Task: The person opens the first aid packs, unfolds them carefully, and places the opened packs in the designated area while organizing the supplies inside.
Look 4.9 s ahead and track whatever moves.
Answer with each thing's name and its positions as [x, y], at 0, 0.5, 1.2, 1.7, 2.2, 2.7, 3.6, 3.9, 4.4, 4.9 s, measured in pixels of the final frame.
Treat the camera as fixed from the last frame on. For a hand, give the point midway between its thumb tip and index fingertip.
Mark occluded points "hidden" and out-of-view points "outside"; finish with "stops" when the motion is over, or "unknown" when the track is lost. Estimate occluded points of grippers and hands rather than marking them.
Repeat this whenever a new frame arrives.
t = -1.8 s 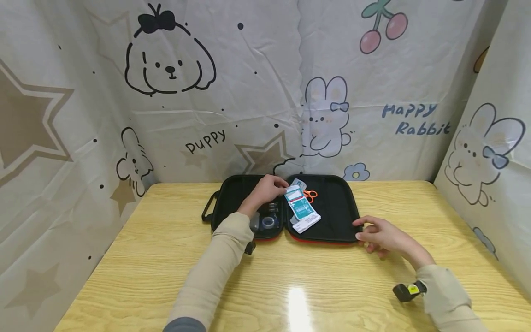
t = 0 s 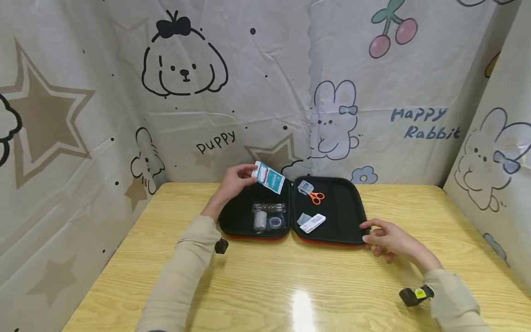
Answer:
teal and white packet: [270, 178] [254, 177] [232, 182] [233, 193] [242, 194] [256, 196] [262, 196] [268, 196] stops
left hand: [257, 173] [242, 173] [221, 177] [223, 188] [230, 192] [243, 195] [247, 192] [249, 185] [250, 186] [264, 194]

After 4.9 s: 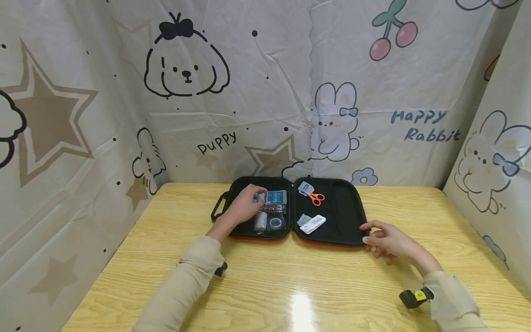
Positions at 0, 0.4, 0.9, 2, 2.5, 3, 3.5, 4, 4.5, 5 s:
left hand: [265, 195] [274, 201] [286, 207] [296, 218] stops
right hand: [357, 232] [357, 232] [357, 232] [357, 232] [353, 216] [333, 210] [319, 210] [315, 216] [316, 222] [324, 215]

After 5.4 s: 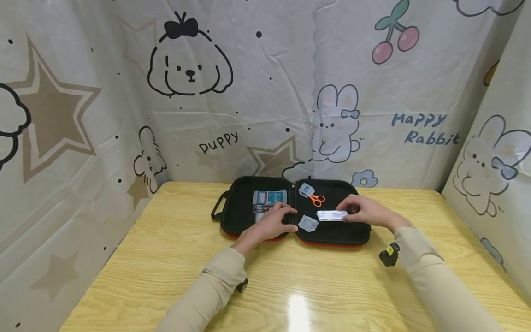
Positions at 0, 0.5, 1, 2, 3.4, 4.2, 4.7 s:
white adhesive bandage strip: [332, 216] [344, 213] [356, 215] [351, 213] [327, 216] [320, 217] [320, 217]
right hand: [337, 214] [349, 212] [360, 213] [354, 210] [340, 216] [338, 211] [330, 203]

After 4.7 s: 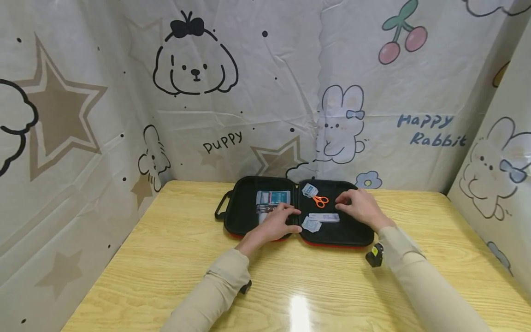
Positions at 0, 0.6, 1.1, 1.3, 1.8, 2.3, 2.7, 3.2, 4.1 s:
small orange-handled scissors: [319, 200] [319, 200] [317, 199] [317, 199] [316, 202] [317, 204] [317, 206] [320, 211] [321, 212]
right hand: [334, 204] [322, 196] [317, 197] [317, 200] [317, 204] [318, 207] [318, 209] [322, 213] [326, 214]

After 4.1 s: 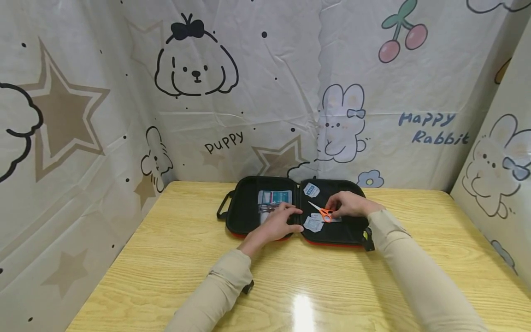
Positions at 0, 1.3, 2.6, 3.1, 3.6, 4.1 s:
small orange-handled scissors: [322, 211] [331, 202] [362, 206] [349, 208] [343, 206] [330, 204]
right hand: [328, 213] [335, 199] [365, 203] [352, 204] [346, 200] [338, 201]

